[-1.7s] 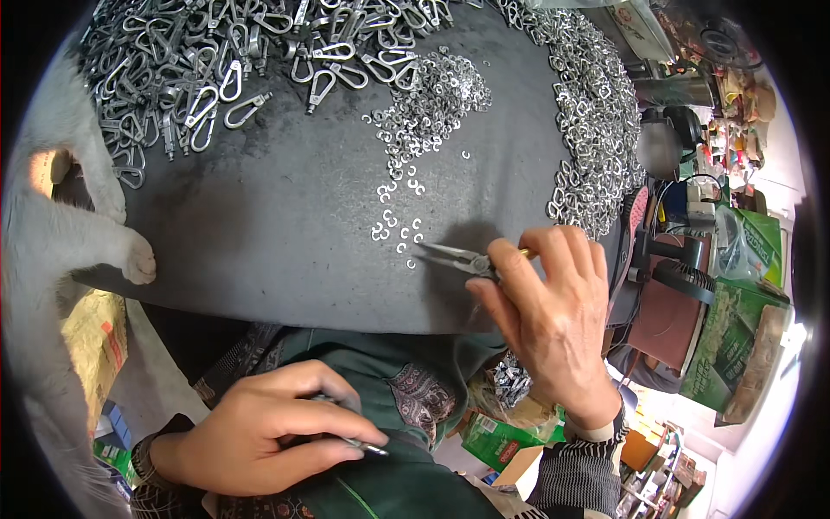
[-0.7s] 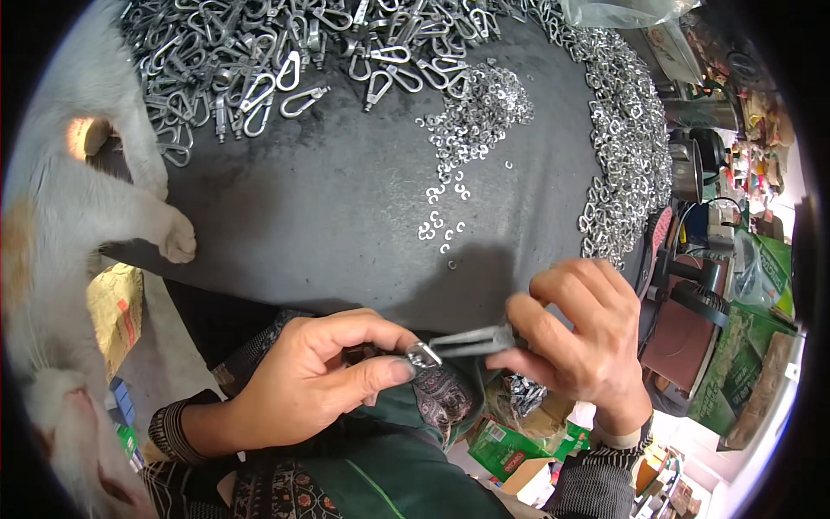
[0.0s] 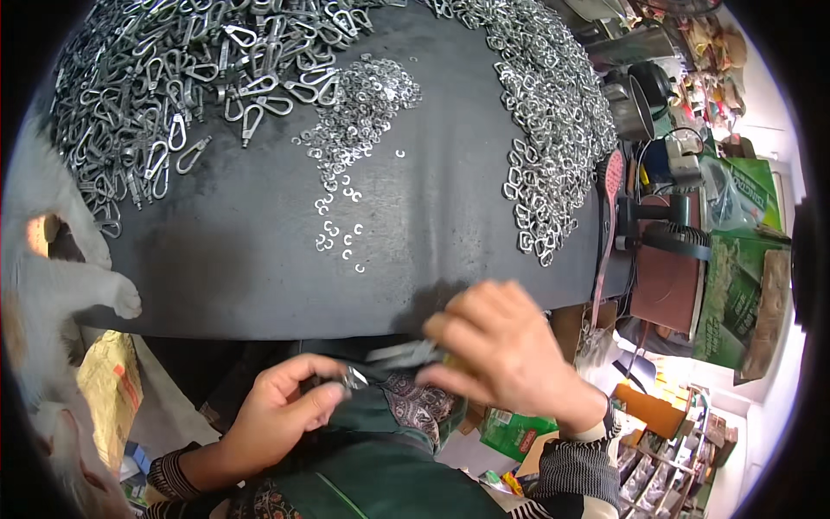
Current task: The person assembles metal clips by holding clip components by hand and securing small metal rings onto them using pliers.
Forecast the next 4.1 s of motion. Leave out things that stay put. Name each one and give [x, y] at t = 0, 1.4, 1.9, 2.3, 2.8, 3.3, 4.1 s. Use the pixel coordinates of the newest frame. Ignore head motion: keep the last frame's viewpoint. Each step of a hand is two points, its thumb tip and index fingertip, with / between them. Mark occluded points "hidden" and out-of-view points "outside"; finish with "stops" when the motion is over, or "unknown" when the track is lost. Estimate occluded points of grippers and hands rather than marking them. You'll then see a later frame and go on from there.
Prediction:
needle-nose pliers with yellow handles: [425, 352] [391, 246] [381, 248] [404, 324] [401, 346] [446, 313] [517, 195]
silver snap hook with swivel eye: [335, 376] [338, 382] [332, 394] [308, 360] [309, 366] hidden hidden
left hand: [342, 400]/[354, 385] [345, 394]/[357, 371] [339, 402]/[349, 380] [312, 369]/[324, 355] [322, 385]/[327, 361] [173, 187]/[165, 149] [276, 299]/[288, 292]
right hand: [432, 367]/[442, 333] [406, 268]/[413, 226] [403, 264]/[407, 225] [404, 333]/[418, 283] [398, 359]/[411, 316] [451, 327]/[461, 299] [503, 205]/[503, 193]

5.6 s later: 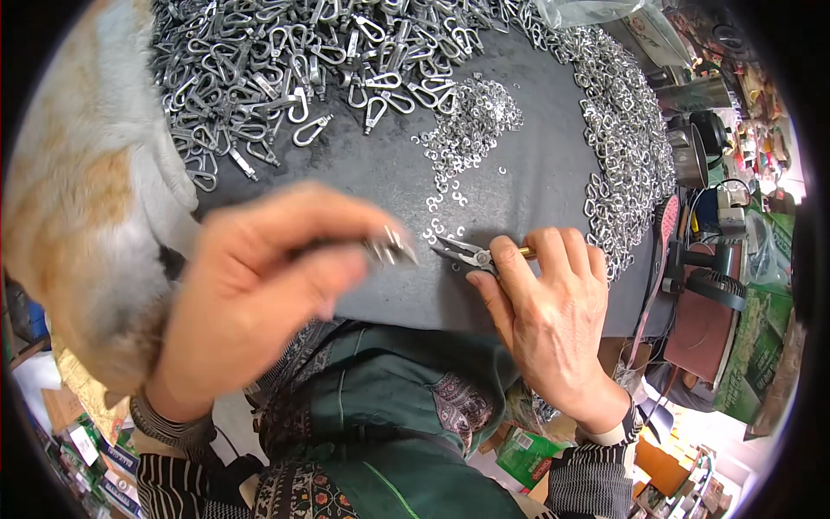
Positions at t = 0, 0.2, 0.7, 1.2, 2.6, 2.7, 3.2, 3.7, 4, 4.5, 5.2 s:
needle-nose pliers with yellow handles: [481, 258] [478, 258] [508, 288] [498, 317] [586, 242] [577, 254] [483, 338] [540, 198] [533, 185] [529, 189] [507, 289]
silver snap hook: [353, 245] [367, 329] [380, 278] [388, 319] hidden hidden hidden hidden hidden hidden hidden
silver snap hook: hidden hidden hidden hidden [403, 340] [399, 343] [412, 334] [371, 200] [367, 327] [368, 345] [394, 295]
silver swivel D-ring: [393, 245] [403, 332] [423, 285] [428, 324] hidden hidden hidden hidden hidden hidden hidden
silver swivel D-ring: hidden hidden hidden hidden hidden hidden [433, 328] [418, 206] [406, 331] [409, 352] [437, 301]
left hand: [345, 250]/[388, 238] [376, 340]/[402, 332] [395, 298]/[415, 288] [403, 331]/[423, 322] [394, 339]/[423, 326] [395, 347]/[424, 330] [409, 344]/[434, 317] [361, 214]/[396, 201] [379, 342]/[399, 330] [374, 359]/[405, 341] [411, 306]/[430, 294]
right hand: [481, 279]/[503, 250] [480, 281]/[502, 249] [498, 308]/[527, 265] [496, 330]/[520, 290] [594, 253]/[599, 242] [570, 265]/[580, 256] [437, 343]/[454, 320] [537, 214]/[560, 213] [531, 201]/[556, 202] [529, 206]/[556, 207] [504, 305]/[529, 264]

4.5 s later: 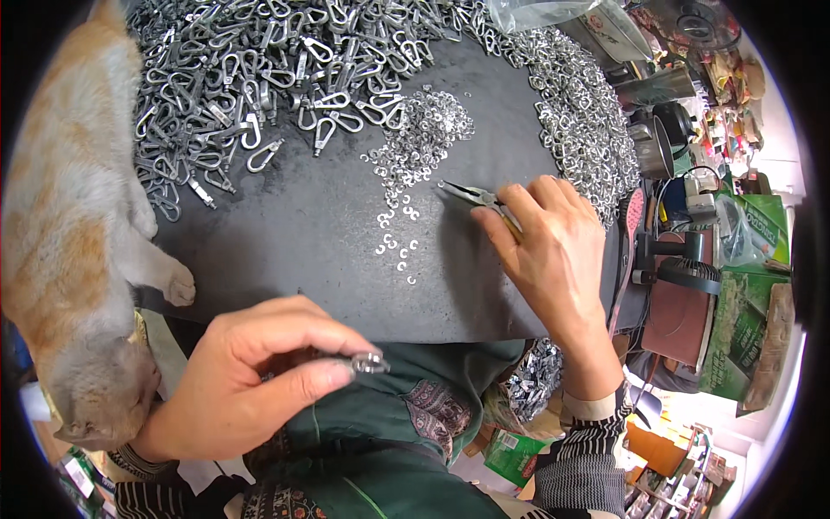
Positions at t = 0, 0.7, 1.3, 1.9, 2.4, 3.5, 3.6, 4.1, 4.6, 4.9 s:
needle-nose pliers with yellow handles: [485, 199] [465, 298] [453, 364] [563, 230] [501, 277] [427, 314] [429, 314] [462, 231] [475, 264] [472, 310]
silver snap hook: [332, 359] [355, 310] [380, 362] hidden hidden hidden hidden hidden hidden hidden
silver snap hook: [263, 156] [263, 156] [263, 156] [267, 171] [328, 252] [365, 312] [359, 322] [354, 306] [350, 301] [363, 313]
silver swivel D-ring: [371, 363] [396, 313] [403, 365] hidden hidden hidden hidden hidden hidden hidden
silver swivel D-ring: hidden hidden hidden hidden [460, 277] [396, 316] [400, 327] [401, 315] [396, 303] [407, 318]
left hand: [339, 372]/[367, 353] [371, 320]/[390, 308] [280, 161]/[273, 118] [269, 187]/[272, 162] [343, 264]/[339, 239] [372, 306]/[383, 278] [379, 331]/[398, 312] [380, 323]/[395, 312] [376, 318]/[391, 306] [385, 329]/[400, 318]
right hand: [486, 215]/[514, 213] [463, 313]/[484, 272] [447, 376]/[463, 346] [564, 243]/[571, 234] [471, 289]/[473, 279] [414, 331]/[416, 317] [423, 321]/[438, 296] [462, 254]/[486, 238] [472, 279]/[503, 256] [460, 329]/[482, 286]

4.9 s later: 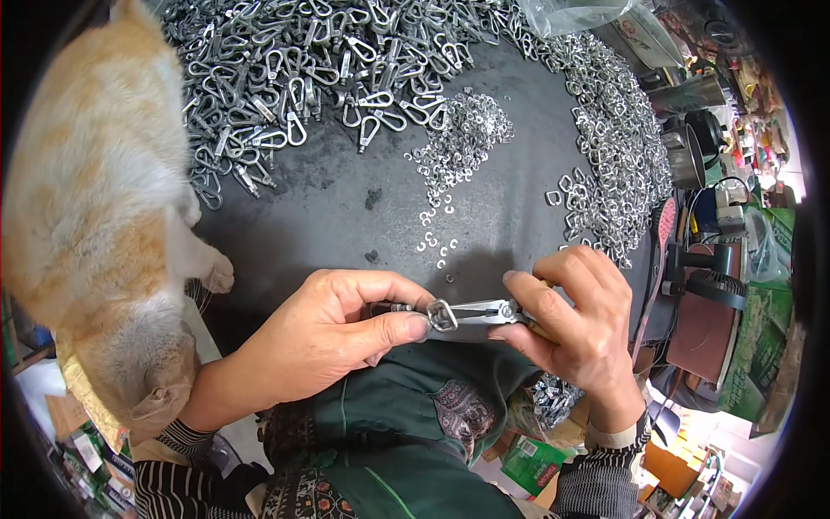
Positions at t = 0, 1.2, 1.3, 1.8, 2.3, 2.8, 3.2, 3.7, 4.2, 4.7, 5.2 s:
needle-nose pliers with yellow handles: [506, 311] [571, 281] [586, 284] [520, 329] [499, 284] [484, 285] [487, 338] [476, 354] [506, 337] [538, 289] [556, 280]
silver snap hook: hidden [387, 351] [404, 372] [452, 339] [411, 371] [392, 369] [377, 354] [392, 356] hidden hidden hidden
silver snap hook: hidden hidden hidden hidden hidden hidden hidden hidden hidden [348, 113] [313, 157]
silver swivel D-ring: hidden hidden hidden [479, 328] [441, 369] [423, 366] [413, 354] [421, 362] hidden hidden hidden
left hand: [419, 326]/[435, 316] [391, 357]/[402, 341] [408, 375]/[424, 360] [448, 349]/[467, 321] [416, 378]/[435, 359] [404, 377]/[415, 364] [393, 367]/[406, 355] [413, 372]/[415, 356] [398, 139]/[385, 118] [361, 168]/[358, 152] [314, 161]/[312, 132]
right hand: [492, 329]/[517, 288] [581, 294]/[586, 277] [586, 293]/[594, 279] [482, 329]/[486, 327] [492, 312]/[516, 279] [486, 306]/[510, 279] [483, 356]/[505, 314] [472, 365]/[494, 331] [503, 351]/[521, 328] [543, 301]/[554, 286] [553, 289]/[563, 276]

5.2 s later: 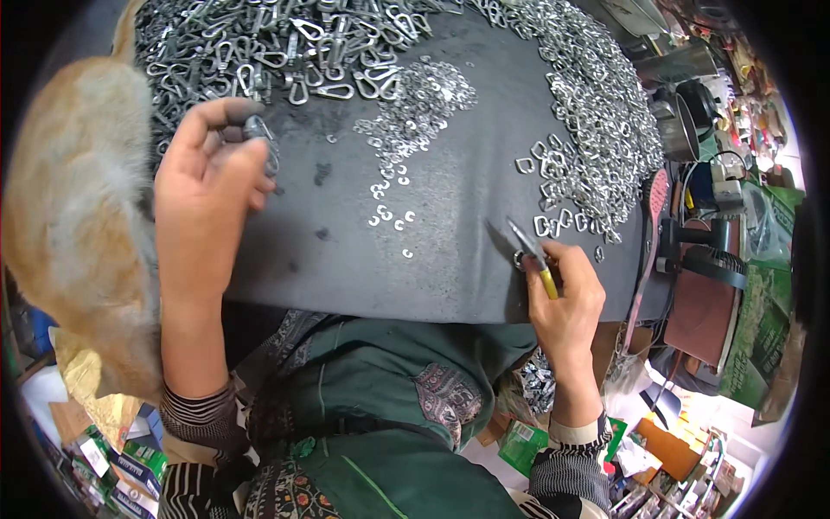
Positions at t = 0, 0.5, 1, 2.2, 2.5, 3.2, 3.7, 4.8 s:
needle-nose pliers with yellow handles: [536, 256] [502, 313] [433, 345] [466, 291] [464, 335] [542, 231] [475, 307] [394, 121]
silver snap hook: [262, 140] [356, 318] [375, 349] [365, 339] [374, 349] hidden hidden hidden
silver snap hook: hidden hidden hidden hidden hidden [348, 341] [397, 327] [318, 322]
silver swivel D-ring: [521, 259] [444, 313] hidden [365, 329] [380, 345] hidden hidden hidden
silver swivel D-ring: hidden hidden hidden hidden hidden hidden [424, 319] [345, 314]
left hand: [262, 144]/[260, 116] [359, 316]/[372, 288] [375, 346]/[394, 319] [382, 350]/[390, 336] [387, 357]/[399, 349] [360, 345]/[364, 308] [398, 334]/[423, 289] [324, 331]/[341, 306]
right hand: [533, 264]/[542, 250] [468, 313]/[475, 308] [412, 347]/[423, 332] [478, 292]/[493, 256] [457, 349]/[480, 301] [554, 244]/[559, 227] [426, 328]/[430, 311] [405, 141]/[415, 108]

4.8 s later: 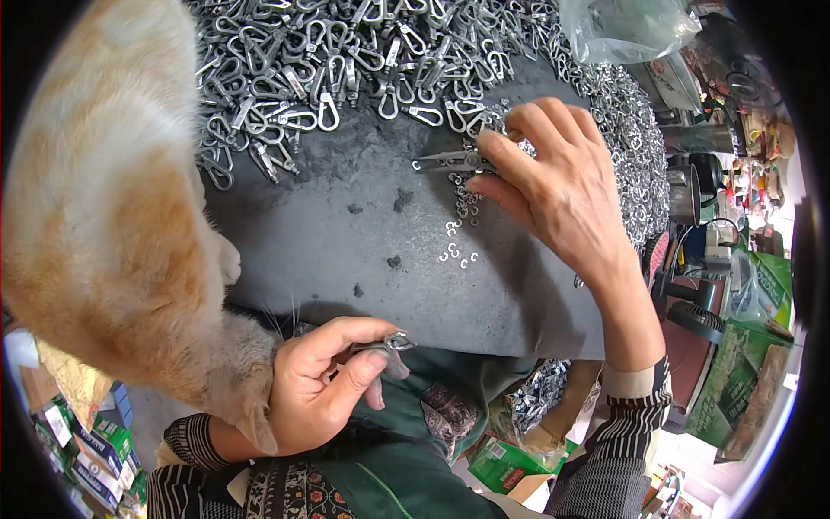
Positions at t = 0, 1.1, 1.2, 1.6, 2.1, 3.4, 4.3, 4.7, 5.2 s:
needle-nose pliers with yellow handles: [475, 161] [491, 337] [491, 338] [485, 349] [460, 373] [553, 211] [559, 220] [558, 285] [526, 267]
silver snap hook: [371, 346] [393, 352] [396, 352] [399, 357] hidden hidden hidden hidden hidden
silver snap hook: hidden hidden hidden hidden hidden hidden [468, 105] [451, 228] [458, 266]
silver swivel D-ring: [401, 341] [430, 351] [432, 352] [430, 360] hidden hidden hidden hidden hidden
silver swivel D-ring: hidden hidden hidden hidden hidden hidden hidden [528, 283] [497, 266]
small metal C-ring: [416, 165] [422, 354] [425, 355] [424, 361] hidden hidden hidden hidden hidden
left hand: [379, 356]/[396, 332] [407, 360]/[421, 349] [410, 358]/[425, 350] [411, 363]/[422, 356] [492, 145]/[494, 108] [449, 100]/[455, 86] [464, 72]/[481, 85] [462, 233]/[481, 217] [473, 275]/[493, 257]
right hand: [479, 182]/[500, 155] [479, 351]/[507, 308] [481, 353]/[506, 312] [476, 359]/[502, 324] [457, 387]/[474, 363] [563, 224]/[572, 218] [571, 236]/[577, 222] [528, 288]/[535, 280] [499, 280]/[511, 272]

